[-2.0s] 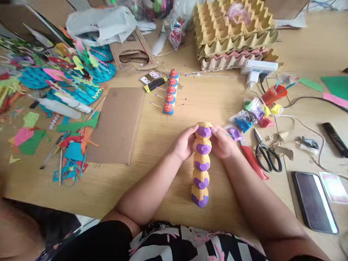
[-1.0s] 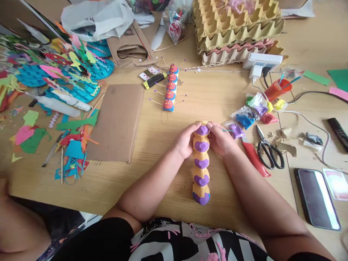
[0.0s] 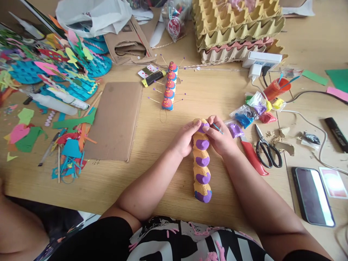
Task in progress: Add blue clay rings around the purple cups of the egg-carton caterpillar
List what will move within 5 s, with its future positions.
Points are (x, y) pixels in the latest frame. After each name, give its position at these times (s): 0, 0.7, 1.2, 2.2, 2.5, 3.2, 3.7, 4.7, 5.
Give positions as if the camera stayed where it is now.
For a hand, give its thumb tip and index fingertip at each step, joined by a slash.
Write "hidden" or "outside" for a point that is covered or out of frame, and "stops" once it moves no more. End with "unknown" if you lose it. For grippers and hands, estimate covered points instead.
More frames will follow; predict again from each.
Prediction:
thin teal sculpting stick: (217, 128) (217, 128) (216, 128) (220, 129) hidden hidden hidden hidden (225, 130)
left hand: (203, 118)/(203, 126) (206, 117)/(204, 126) (202, 117)/(202, 124) (199, 114)/(203, 123) (205, 118)/(205, 128) (207, 120)/(206, 129) (206, 118)/(206, 127) (211, 123)/(209, 125) (210, 122)/(208, 123)
right hand: (202, 126)/(211, 125) (203, 121)/(210, 125) (201, 127)/(210, 124) (206, 124)/(213, 126) (204, 123)/(213, 125) (206, 122)/(213, 125) (208, 120)/(213, 125) (211, 119)/(216, 126) (209, 120)/(218, 126)

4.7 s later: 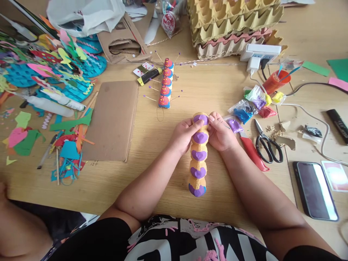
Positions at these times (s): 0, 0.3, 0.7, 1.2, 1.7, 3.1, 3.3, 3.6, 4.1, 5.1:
left hand: (207, 118)/(206, 121) (207, 117)/(205, 120) (202, 114)/(207, 120) (203, 116)/(206, 121) (204, 116)/(204, 119) (195, 110)/(200, 119) (194, 109)/(199, 118) (192, 109)/(198, 119) (193, 108)/(196, 118) (196, 109)/(199, 117)
right hand: (208, 115)/(214, 122) (206, 116)/(216, 122) (207, 115)/(217, 122) (206, 117)/(215, 123) (208, 115)/(215, 123) (201, 121)/(214, 124) (200, 123)/(214, 125) (199, 123)/(214, 125) (219, 107)/(212, 117) (202, 120)/(209, 123)

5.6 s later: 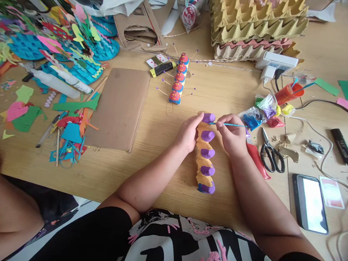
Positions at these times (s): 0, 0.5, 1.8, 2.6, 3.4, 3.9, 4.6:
right hand: (215, 122)/(219, 125) (213, 122)/(218, 126) (211, 124)/(217, 129) (209, 125)/(215, 130) (211, 123)/(218, 128) (209, 121)/(219, 128) (212, 123)/(220, 128)

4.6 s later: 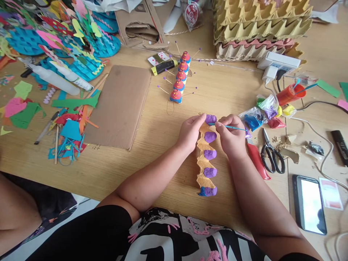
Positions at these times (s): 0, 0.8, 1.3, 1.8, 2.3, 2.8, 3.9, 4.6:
left hand: (210, 109)/(210, 120) (207, 108)/(209, 118) (204, 108)/(206, 118) (203, 109)/(205, 117) (203, 106)/(207, 117) (204, 103)/(211, 115) (202, 110)/(213, 115) (203, 111)/(212, 115)
right hand: (214, 122)/(221, 128) (213, 123)/(220, 130) (213, 124)/(220, 130) (221, 122)/(226, 127) (223, 122)/(227, 126) (219, 119)/(215, 124) (216, 122)/(218, 124) (220, 121)/(218, 125)

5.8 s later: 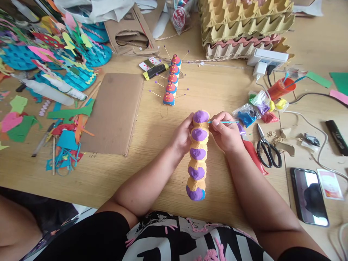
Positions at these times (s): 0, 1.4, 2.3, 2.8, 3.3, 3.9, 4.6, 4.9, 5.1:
yellow and purple egg-carton caterpillar: (198, 154) (200, 155) (200, 155) (200, 155) (201, 155) (201, 154) (203, 151) (202, 152) (208, 152)
right hand: (211, 120)/(217, 124) (208, 120)/(215, 125) (207, 121)/(215, 125) (207, 122)/(214, 126) (204, 122)/(214, 127) (202, 125)/(212, 129) (206, 122)/(214, 126) stops

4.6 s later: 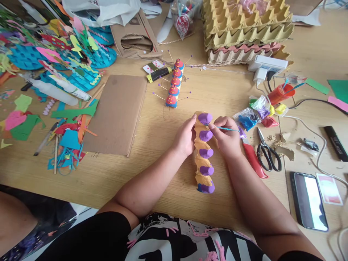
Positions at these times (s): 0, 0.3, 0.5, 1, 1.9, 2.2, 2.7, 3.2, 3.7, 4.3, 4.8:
yellow and purple egg-carton caterpillar: (204, 154) (204, 154) (209, 155) (213, 156) (206, 159) (207, 159) (206, 161) stops
left hand: (197, 111)/(203, 117) (200, 112)/(202, 120) (202, 114)/(201, 121) (209, 116)/(201, 123) (205, 115)/(200, 122) (206, 116)/(201, 123) (206, 115)/(201, 123) (204, 115)/(201, 123) (204, 115)/(200, 123) (205, 118)/(201, 124) (207, 118)/(202, 124)
right hand: (208, 126)/(216, 130) (207, 127)/(215, 130) (209, 126)/(216, 130) (218, 122)/(225, 128) (208, 127)/(217, 131) stops

